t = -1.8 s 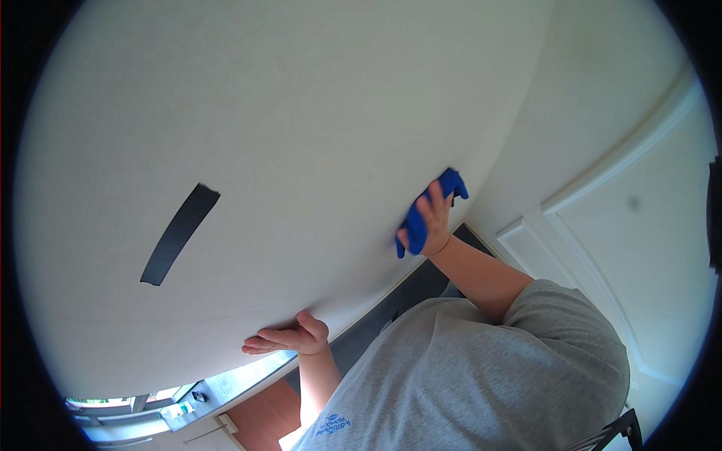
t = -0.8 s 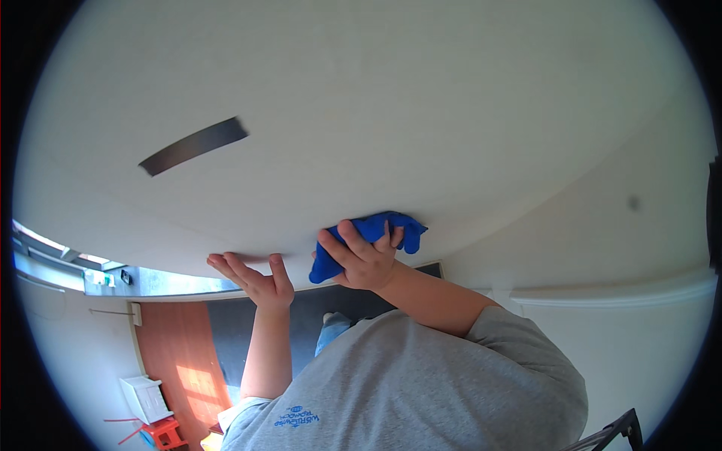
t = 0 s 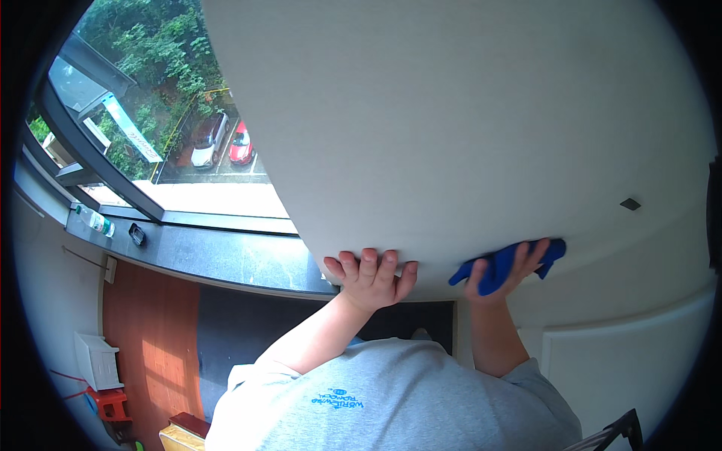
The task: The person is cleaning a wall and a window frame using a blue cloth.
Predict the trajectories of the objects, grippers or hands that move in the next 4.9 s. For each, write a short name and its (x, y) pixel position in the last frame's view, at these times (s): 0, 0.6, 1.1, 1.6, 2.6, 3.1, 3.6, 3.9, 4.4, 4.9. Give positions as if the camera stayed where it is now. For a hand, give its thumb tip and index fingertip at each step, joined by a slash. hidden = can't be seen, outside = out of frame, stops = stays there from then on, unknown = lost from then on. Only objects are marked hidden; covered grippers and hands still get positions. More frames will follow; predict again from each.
blue cloth: (508, 263) (449, 260) (432, 250) (447, 254) (353, 256) (366, 256) (431, 257) (380, 263) (372, 267) (365, 267)
left hand: (411, 266)/(393, 249) (391, 313)/(388, 308) (448, 275)/(437, 252) (484, 260)/(424, 243) (389, 254)/(342, 240) (416, 267)/(402, 248) (451, 262)/(461, 248) (416, 260)/(376, 251) (406, 256)/(369, 252) (407, 267)/(375, 260)
right hand: (483, 264)/(528, 239) (397, 302)/(478, 237) (489, 325)/(489, 282) (521, 257)/(542, 235) (513, 258)/(521, 238) (521, 252)/(537, 236) (518, 249)/(538, 232) (515, 252)/(533, 234) (513, 255)/(527, 234) (516, 249)/(535, 232)

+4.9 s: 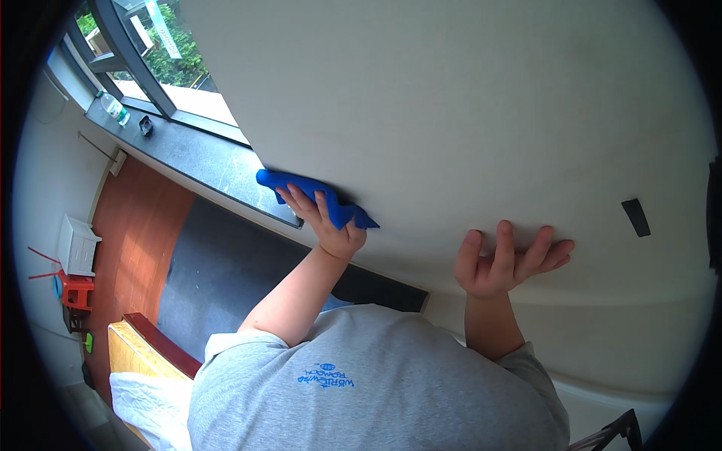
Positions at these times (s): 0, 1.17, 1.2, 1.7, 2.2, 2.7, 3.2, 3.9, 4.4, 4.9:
blue cloth: (316, 198) (330, 227) (327, 226) (327, 222) (335, 181) (347, 189) (381, 192) (305, 177) (312, 184) (374, 209)
left hand: (362, 217)/(324, 192) (356, 243)/(358, 232) (354, 243)/(349, 229) (357, 233)/(336, 215) (376, 204)/(341, 165) (395, 217)/(360, 181) (407, 220)/(424, 195) (343, 206)/(331, 175) (346, 210)/(328, 180) (407, 233)/(388, 201)
right hand: (480, 235)/(505, 219) (402, 235)/(414, 213) (404, 234)/(414, 212) (399, 248)/(401, 220) (450, 242)/(460, 218) (451, 244)/(460, 222) (460, 234)/(474, 221) (455, 228)/(480, 218) (447, 227)/(470, 215) (436, 236)/(454, 215)

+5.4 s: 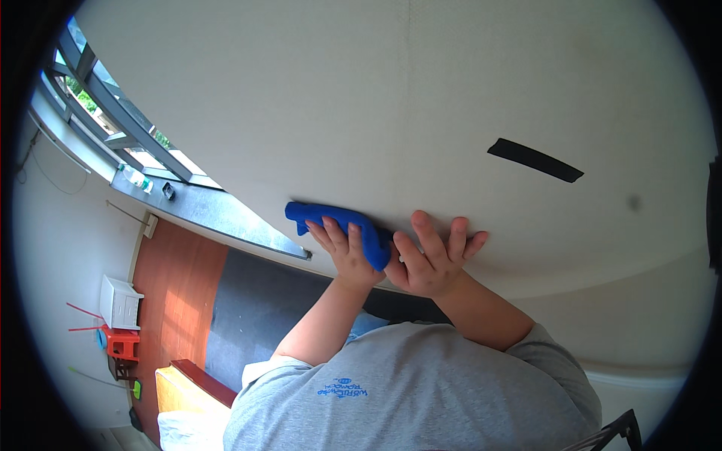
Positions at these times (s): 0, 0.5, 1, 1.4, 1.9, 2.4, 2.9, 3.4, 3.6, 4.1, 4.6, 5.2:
blue cloth: (342, 229) (346, 235) (366, 243) (352, 251) (337, 255) (326, 290) (265, 241) (283, 184) (272, 175) (279, 191) (284, 189) (278, 185)
left hand: (375, 239)/(337, 216) (384, 243)/(346, 225) (394, 253)/(369, 237) (377, 258)/(350, 242) (348, 266)/(354, 252) (325, 296)/(331, 282) (252, 242)/(256, 227) (284, 234)/(281, 187) (274, 229)/(270, 179) (289, 225)/(284, 188) (287, 222)/(285, 183) (285, 221)/(283, 178)
right hand: (396, 250)/(397, 230) (400, 244)/(400, 227) (405, 237)/(410, 226) (414, 233)/(419, 225) (418, 242)/(429, 226) (371, 313)/(378, 294) (341, 292)/(345, 281) (303, 259)/(313, 257) (284, 237)/(294, 229) (266, 216)/(276, 198) (263, 215)/(273, 197) unknown

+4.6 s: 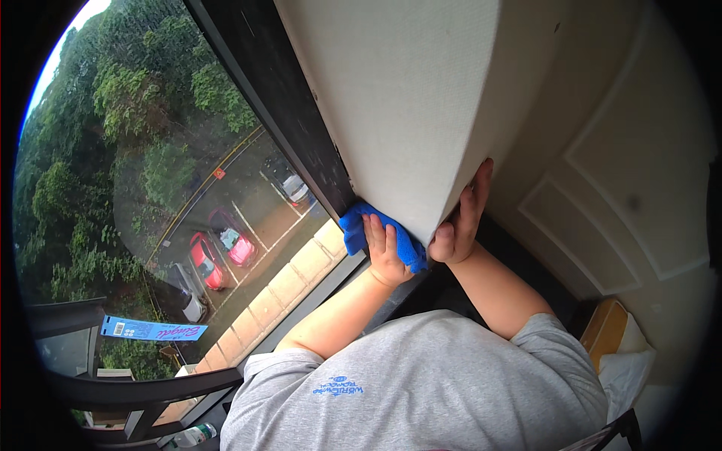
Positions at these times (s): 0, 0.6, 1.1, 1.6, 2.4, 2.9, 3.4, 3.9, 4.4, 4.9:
blue cloth: (382, 235) (377, 236) (380, 215) (379, 211) (386, 244) (389, 254) (378, 217) (369, 209) (370, 206) (364, 200)
left hand: (413, 252)/(385, 224) (415, 251)/(381, 220) (425, 239)/(389, 199) (423, 234)/(385, 194) (410, 250)/(384, 225) (411, 263)/(389, 240) (416, 239)/(383, 205) (411, 227)/(374, 194) (409, 222)/(373, 184) (404, 221)/(372, 181)

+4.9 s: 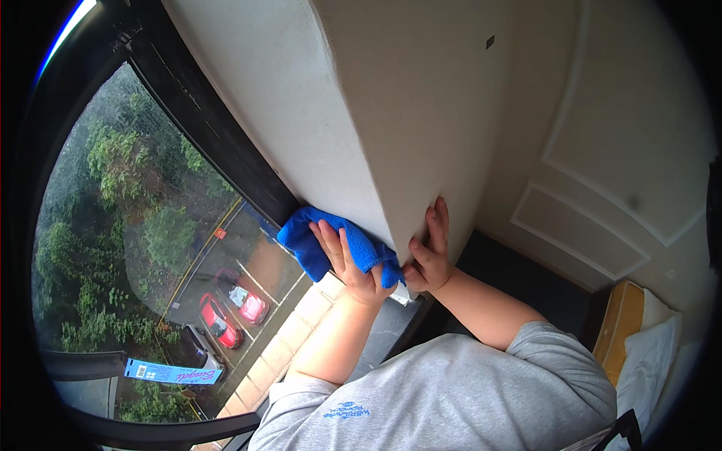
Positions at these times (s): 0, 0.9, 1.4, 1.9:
blue cloth: (337, 246) (375, 285) (368, 280) (371, 270)
left hand: (378, 259)/(340, 229) (394, 283)/(372, 263) (394, 284)/(372, 263) (403, 277)/(381, 256)

